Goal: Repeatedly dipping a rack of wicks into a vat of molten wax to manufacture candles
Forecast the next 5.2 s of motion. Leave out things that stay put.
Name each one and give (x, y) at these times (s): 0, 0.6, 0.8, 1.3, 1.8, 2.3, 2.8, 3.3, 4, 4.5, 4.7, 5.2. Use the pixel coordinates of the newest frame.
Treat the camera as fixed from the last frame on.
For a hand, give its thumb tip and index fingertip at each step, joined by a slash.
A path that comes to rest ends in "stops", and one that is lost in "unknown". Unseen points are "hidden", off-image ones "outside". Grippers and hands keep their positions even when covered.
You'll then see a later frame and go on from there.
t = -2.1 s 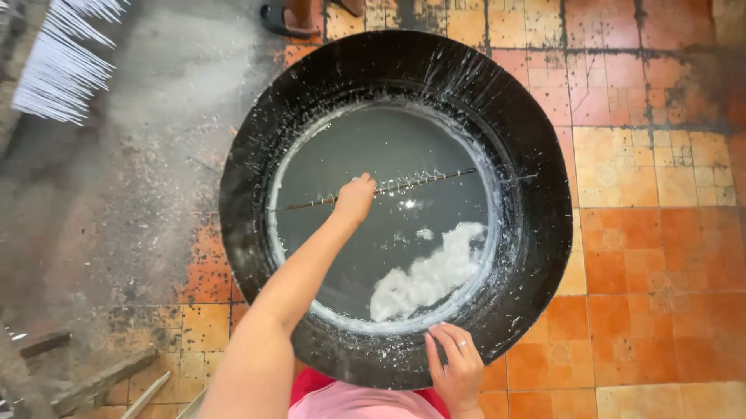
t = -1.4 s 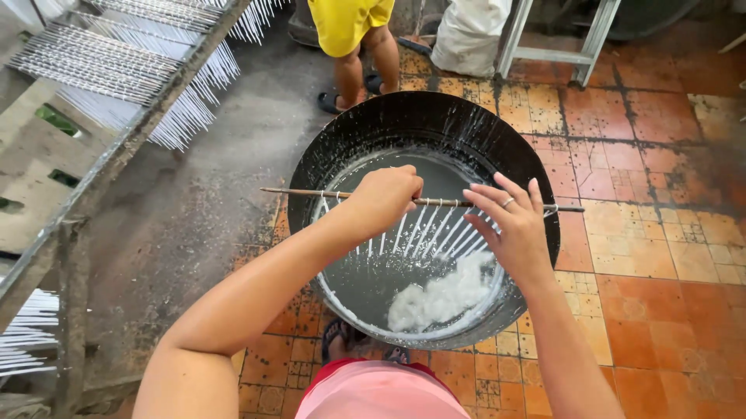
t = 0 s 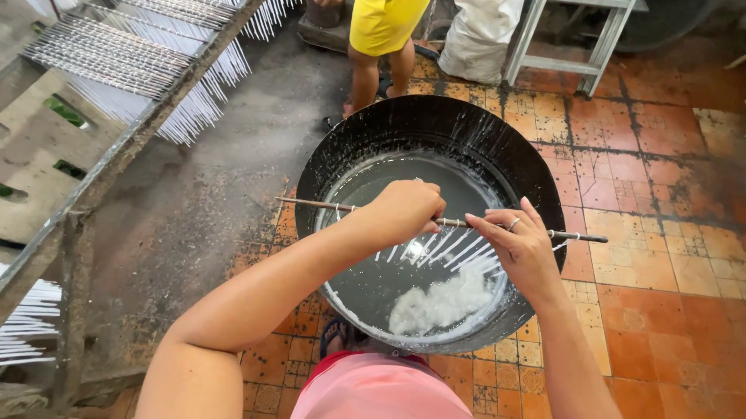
wooden rod with hanging candle wicks: (443, 222) (417, 177) (410, 196) (400, 222) (423, 166) (444, 174) (441, 187) (435, 191) (435, 199) (431, 197) (422, 186) (409, 182)
left hand: (434, 230)/(429, 220) (412, 182)/(407, 179) (405, 199)/(400, 199) (391, 226)/(390, 225) (418, 170)/(413, 168) (433, 180)/(429, 173) (428, 195)/(424, 187) (422, 197)/(418, 188) (423, 204)/(422, 194) (422, 203)/(419, 196) (414, 193)/(409, 186) (404, 187)/(400, 185)
right hand: (486, 231)/(470, 218) (451, 304)/(454, 285) (456, 291)/(462, 276) (456, 284)/(460, 276) (455, 291)/(458, 280) (551, 191)/(558, 170) (566, 215)/(564, 205) (539, 214)/(539, 199) (536, 222)/(537, 209) (541, 259)/(561, 242) (459, 295)/(470, 274) (454, 291)/(459, 277)

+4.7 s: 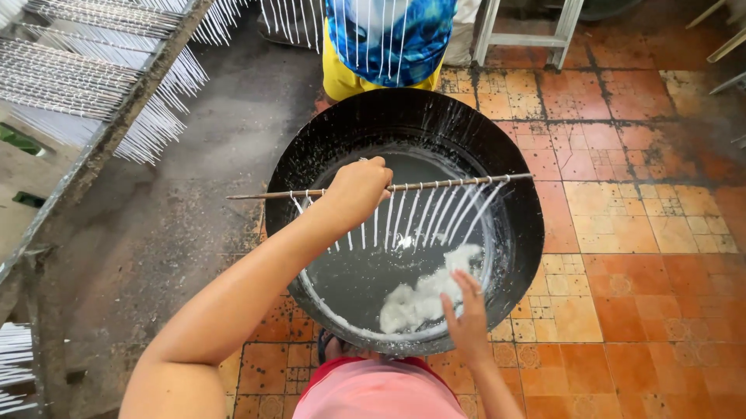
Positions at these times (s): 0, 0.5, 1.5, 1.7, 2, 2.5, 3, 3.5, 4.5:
wooden rod with hanging candle wicks: (393, 189) (385, 180) (385, 162) (391, 164) (397, 205) (405, 233) (401, 231) (401, 234) (403, 239)
left hand: (385, 196)/(380, 190) (380, 186)/(375, 184) (378, 169)/(372, 166) (381, 172)/(376, 168) (385, 211)/(381, 208) (393, 237)/(389, 230) (388, 239)/(384, 232) (390, 243)/(383, 235) (389, 247)/(387, 239)
right hand: (443, 295)/(452, 272) (437, 291)/(441, 276) (434, 298)/(439, 281) (481, 255)/(484, 240) (509, 217)/(515, 191) (529, 246)/(535, 223) (484, 292)/(479, 285) (447, 299)/(458, 279) (444, 299)/(458, 282)

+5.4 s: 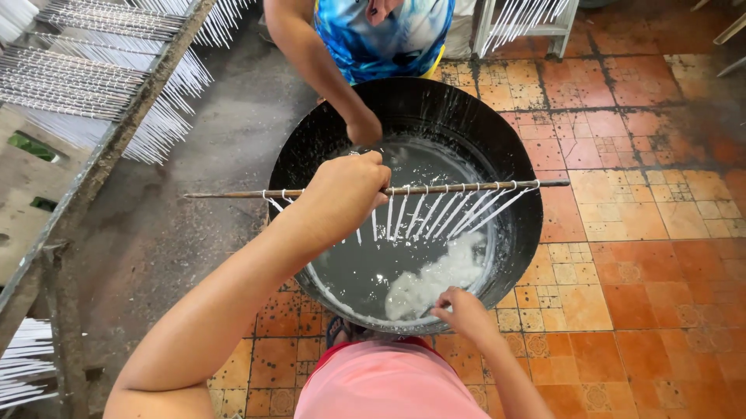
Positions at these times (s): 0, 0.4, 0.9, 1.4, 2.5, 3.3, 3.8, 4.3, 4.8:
wooden rod with hanging candle wicks: (390, 191) (388, 199) (390, 196) (385, 193) (382, 181) (390, 200) (389, 209) (392, 213) (395, 207)
left hand: (379, 200)/(376, 194) (384, 209)/(379, 200) (384, 204)/(381, 199) (379, 198)/(377, 195) (377, 189)/(371, 182) (380, 208)/(377, 202) (382, 217)/(377, 208) (383, 221)/(378, 215) (389, 215)/(384, 209)
right hand: (434, 316)/(440, 312) (430, 290)/(437, 304) (422, 292)/(429, 303) (421, 278)/(423, 277) (438, 260)/(443, 244) (470, 206)/(470, 191) (470, 214)/(467, 201) (484, 224)/(502, 190) (421, 299)/(420, 278)

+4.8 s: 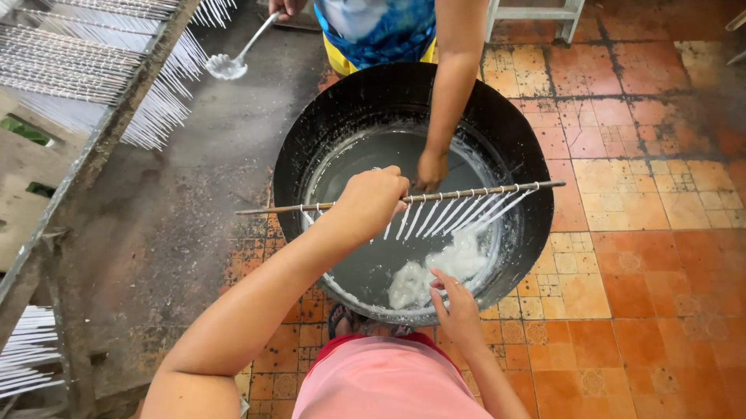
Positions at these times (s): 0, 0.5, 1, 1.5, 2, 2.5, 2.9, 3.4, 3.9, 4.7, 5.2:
wooden rod with hanging candle wicks: (408, 199) (401, 197) (393, 208) (393, 192) (404, 174) (404, 191) (402, 194) (406, 202) (409, 204) (396, 204) (396, 193)
left hand: (402, 207)/(397, 201) (397, 205)/(389, 200) (385, 213)/(384, 211) (390, 199)/(384, 194) (391, 183)/(387, 178) (391, 200)/(387, 193) (395, 205)/(388, 193) (406, 210)/(401, 192) (398, 218)/(393, 200) (386, 212)/(380, 208) (390, 201)/(380, 200)
right hand: (432, 292)/(431, 271) (429, 284)/(425, 279) (428, 276)/(424, 272) (426, 290)/(426, 282) (486, 181)/(488, 157) (496, 200)/(494, 187) (497, 200)/(492, 186) (495, 207)/(489, 195) (498, 209)/(494, 199) (466, 244)/(474, 226) (426, 285)/(429, 273)

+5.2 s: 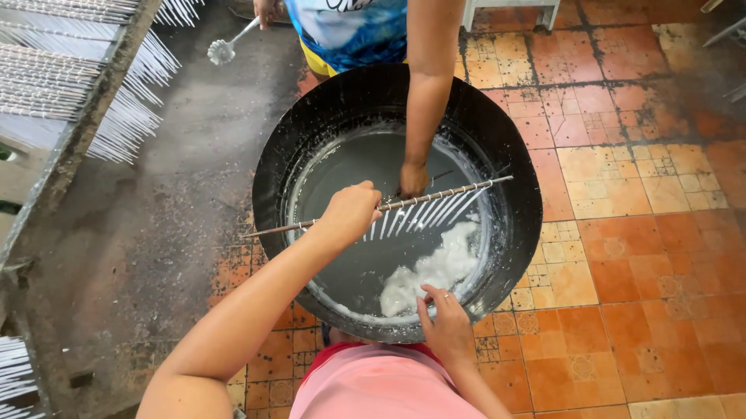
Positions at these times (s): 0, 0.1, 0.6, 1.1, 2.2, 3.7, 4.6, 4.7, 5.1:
wooden rod with hanging candle wicks: (384, 207) (381, 206) (379, 204) (380, 204) (409, 234) (396, 242) (377, 225) (378, 226) (375, 208)
left hand: (377, 215)/(367, 216) (377, 213)/(368, 211) (372, 210)/(369, 208) (375, 209)/(370, 207) (397, 242)/(389, 241) (391, 249)/(383, 247) (372, 231)/(367, 229) (372, 231)/(368, 230) (370, 211)/(366, 212)
right hand: (418, 302)/(421, 289) (419, 300)/(422, 289) (420, 288)/(420, 284) (416, 291)/(418, 290) (425, 315)/(422, 309) (414, 310)/(420, 316) (410, 292)/(415, 298) (410, 292)/(416, 299) (412, 301)/(418, 308)

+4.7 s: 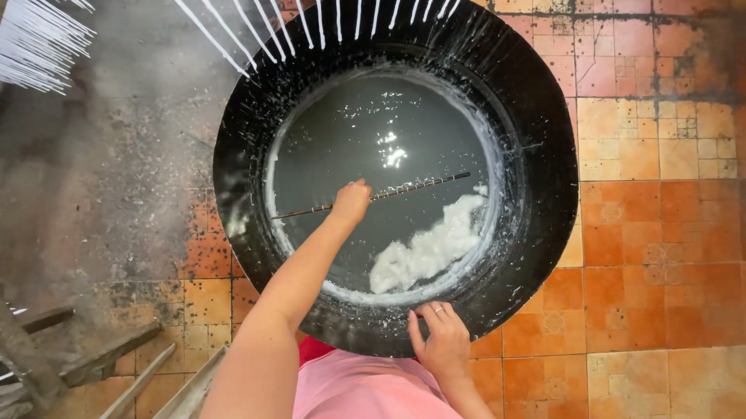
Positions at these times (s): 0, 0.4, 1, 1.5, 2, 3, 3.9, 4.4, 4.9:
wooden rod with hanging candle wicks: (374, 197) (374, 183) (412, 267) (440, 333) (449, 346) (426, 281) (379, 211) (381, 208) (393, 226)
left hand: (367, 202)/(362, 201) (368, 187)/(363, 188) (398, 263)/(391, 251) (415, 327)/(407, 319) (401, 343)/(391, 333) (417, 288)/(413, 280) (376, 215)/(371, 214) (360, 218)/(371, 212) (387, 238)/(381, 228)
right hand: (413, 312)/(418, 318) (414, 320)/(419, 327) (508, 294)/(517, 276) (531, 362)/(534, 352) (546, 372)/(545, 358) (517, 331)/(532, 311) (441, 311)/(440, 300) (440, 310)/(438, 303) (484, 307)/(488, 303)

